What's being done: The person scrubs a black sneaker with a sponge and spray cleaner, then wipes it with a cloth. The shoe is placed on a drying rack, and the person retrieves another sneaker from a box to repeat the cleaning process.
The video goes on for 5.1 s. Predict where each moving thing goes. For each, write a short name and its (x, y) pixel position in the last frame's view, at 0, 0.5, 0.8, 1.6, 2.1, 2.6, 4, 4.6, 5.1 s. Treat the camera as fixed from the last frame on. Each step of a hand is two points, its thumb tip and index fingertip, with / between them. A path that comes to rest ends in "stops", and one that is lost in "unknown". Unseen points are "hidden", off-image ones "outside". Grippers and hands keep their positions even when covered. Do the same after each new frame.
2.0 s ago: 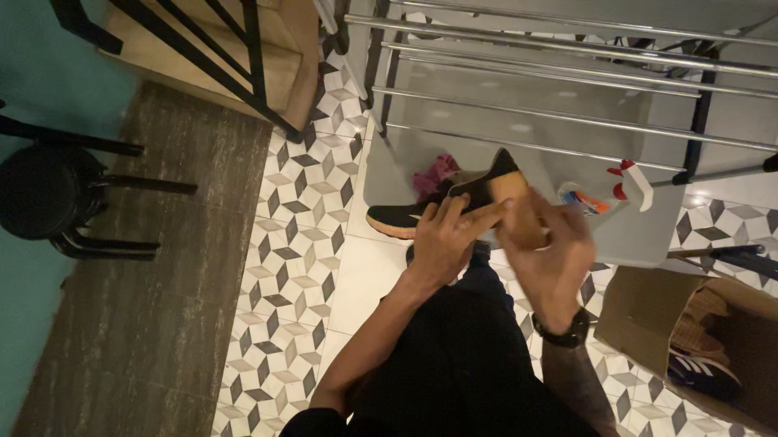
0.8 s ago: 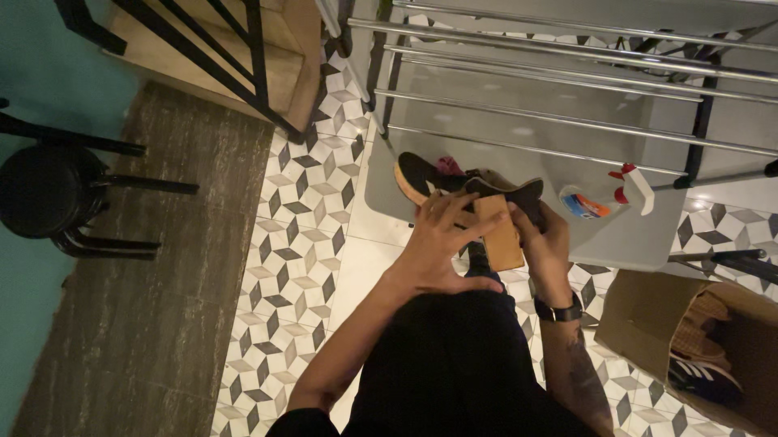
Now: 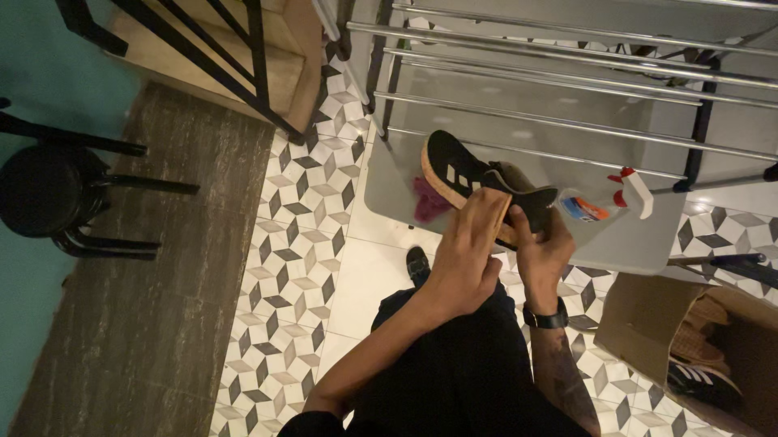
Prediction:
black sneaker with white stripes and orange sole: (489, 185) (495, 193) (502, 196) (503, 209) (506, 212) (505, 213) (509, 214) (507, 216) (499, 209)
wooden scrub brush: (492, 218) (461, 193) (454, 180) (463, 191) (466, 197) (441, 180) (479, 213) (444, 186) (449, 193)
left hand: (498, 259)/(499, 196) (469, 211)/(475, 181) (462, 206)/(469, 173) (470, 214)/(481, 189) (455, 220)/(485, 194) (444, 205)/(456, 176) (473, 243)/(490, 224) (441, 218)/(473, 185) (459, 227)/(467, 201)
right hand: (518, 211)/(529, 212) (525, 215)/(536, 217) (533, 221)/(541, 219) (539, 232)/(551, 223) (548, 236)/(558, 224) (545, 237)/(557, 222) (553, 236)/(564, 217) (548, 238)/(554, 224) (543, 228)/(581, 200)

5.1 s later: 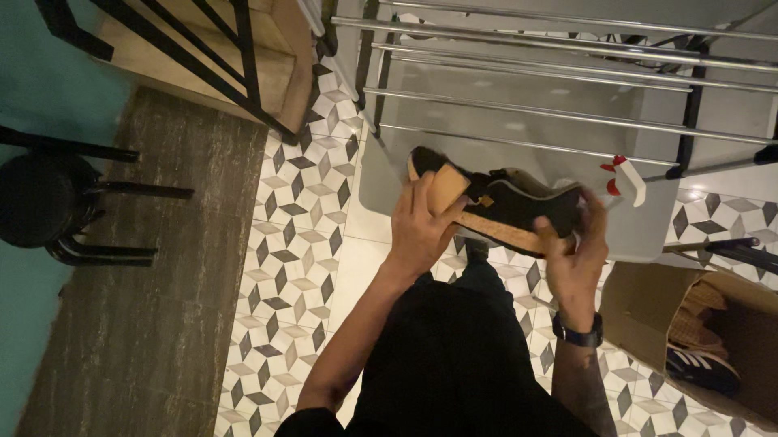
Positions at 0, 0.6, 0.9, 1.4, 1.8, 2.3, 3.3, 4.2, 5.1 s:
black sneaker with white stripes and orange sole: (496, 204) (485, 213) (488, 211) (488, 210) (501, 217) (532, 217) (551, 219) (541, 218) (548, 226)
wooden scrub brush: (445, 191) (454, 205) (467, 214) (455, 197) (463, 198) (480, 203) (482, 192) (487, 187) (476, 181)
left hand: (457, 224)/(464, 198) (484, 250)/(470, 214) (462, 234)/(475, 199) (462, 220)/(460, 181) (469, 221)/(470, 196) (485, 222)/(487, 190) (487, 213)/(493, 179) (487, 210)/(501, 176) (489, 200)/(495, 164)
right hand: (540, 221)/(577, 193) (482, 248)/(497, 200) (489, 244)/(499, 201) (489, 246)/(497, 211) (496, 240)/(512, 219) (532, 223)/(557, 216) (554, 220)/(579, 223) (549, 214)/(571, 216) (555, 227)/(576, 228)

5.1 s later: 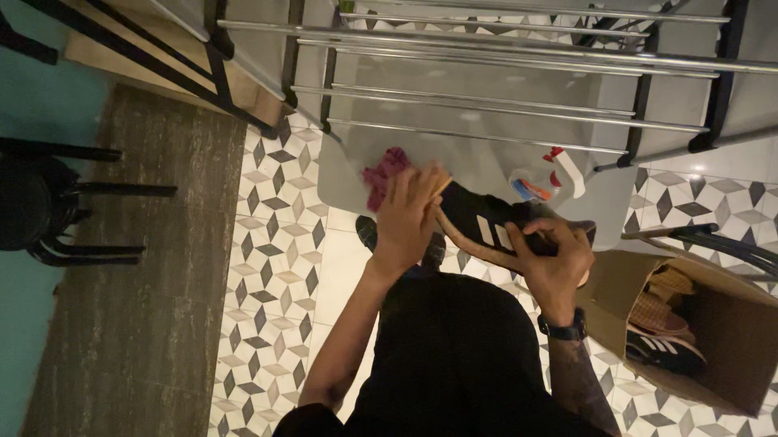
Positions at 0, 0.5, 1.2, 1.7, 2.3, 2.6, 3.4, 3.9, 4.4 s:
wooden scrub brush: (427, 187) (452, 208) (434, 199) (449, 205) (418, 188) (426, 195) (425, 197) (436, 209) (417, 191)
left hand: (441, 205)/(444, 170) (456, 230)/(469, 204) (441, 212)/(452, 189) (456, 226)/(469, 201) (431, 203)/(441, 177) (436, 214)/(446, 188) (431, 215)/(443, 189) (442, 232)/(455, 207) (423, 207)/(435, 179)

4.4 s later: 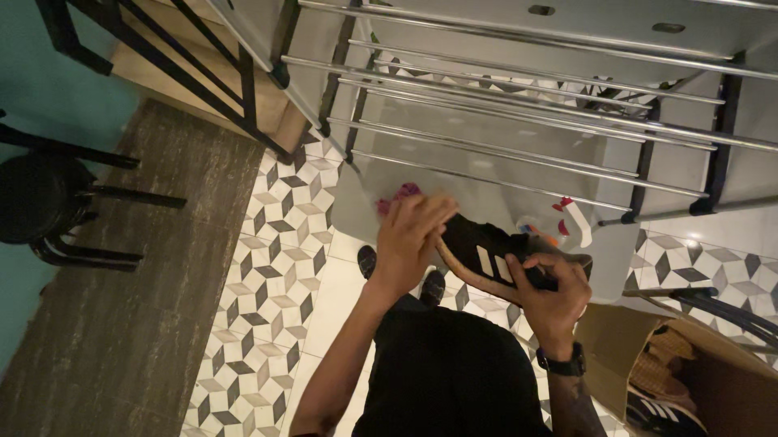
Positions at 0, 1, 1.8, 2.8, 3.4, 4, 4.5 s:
black sneaker with white stripes and orange sole: (504, 261) (502, 266) (504, 261) (504, 261) (505, 263) (476, 259) (488, 256)
wooden scrub brush: (435, 212) (434, 217) (459, 234) (454, 233) (436, 221) (429, 216) (453, 234)
left hand: (439, 228)/(454, 202) (443, 231)/(452, 207) (459, 254)/(478, 231) (456, 254)/(472, 233) (446, 239)/(448, 212) (463, 271)/(439, 205) (486, 277)/(461, 210)
right hand: (513, 260)/(531, 262) (507, 266)/(524, 266) (505, 260)/(523, 261) (509, 257)/(527, 261) (524, 259)/(543, 261) (530, 254)/(522, 261) (484, 271)/(496, 239)

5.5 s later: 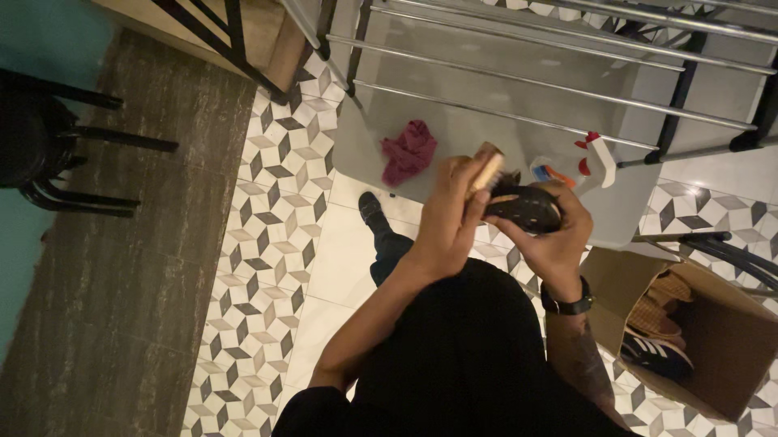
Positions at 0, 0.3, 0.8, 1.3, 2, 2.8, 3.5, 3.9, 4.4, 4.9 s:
wooden scrub brush: (485, 174) (483, 185) (494, 193) (485, 186) (490, 189) (473, 183) (481, 179) (496, 193) (491, 186) (469, 180)
left hand: (485, 190)/(486, 149) (482, 203)/(479, 164) (490, 214)/(487, 178) (487, 200)/(486, 164) (495, 211)/(489, 173) (478, 194)/(477, 158) (482, 191)/(476, 154) (495, 213)/(496, 166) (491, 201)/(490, 161) (485, 239)/(503, 181)
right hand: (493, 219)/(527, 195) (492, 218)/(522, 196) (493, 216)/(519, 193) (493, 216)/(520, 195) (494, 212)/(523, 188) (492, 214)/(526, 191) (494, 210)/(527, 189) (496, 213)/(523, 196) (505, 219)/(540, 202) (546, 229)/(585, 211)

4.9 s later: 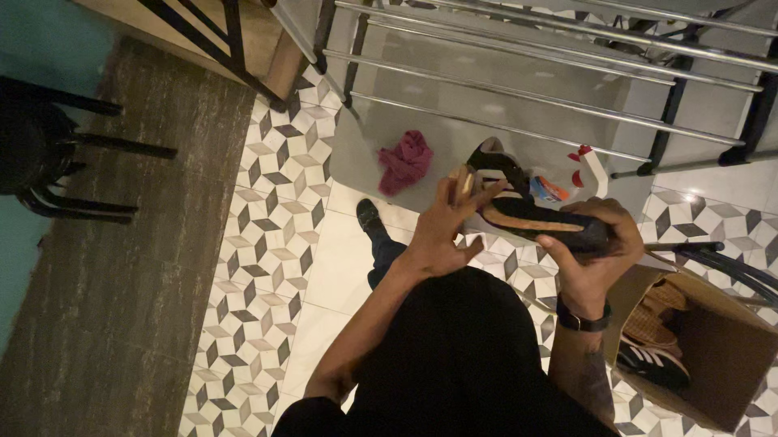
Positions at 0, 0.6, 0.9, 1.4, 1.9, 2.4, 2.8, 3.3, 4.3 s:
black sneaker with white stripes and orange sole: (525, 206) (465, 182) (464, 176) (476, 166) (468, 167) (481, 173) (486, 177) stops
wooden scrub brush: (463, 187) (464, 184) (463, 177) (454, 169) (469, 174) (459, 174) (425, 140) (459, 157) (461, 162)
left hand: (479, 245)/(497, 187) (464, 214)/(479, 192) (472, 225)/(485, 173) (466, 191)/(450, 150) (476, 200)/(466, 162) (464, 191)/(454, 159) (433, 165)/(421, 129) (463, 181)/(457, 152) (460, 190)/(457, 152)
right hand: (539, 235)/(577, 217) (490, 238)/(501, 195) (488, 216)/(498, 191) (499, 220)/(514, 200) (500, 225)/(510, 202) (507, 227)/(518, 207) (513, 227)/(524, 213) (513, 233)/(521, 215) (513, 235)/(520, 212)

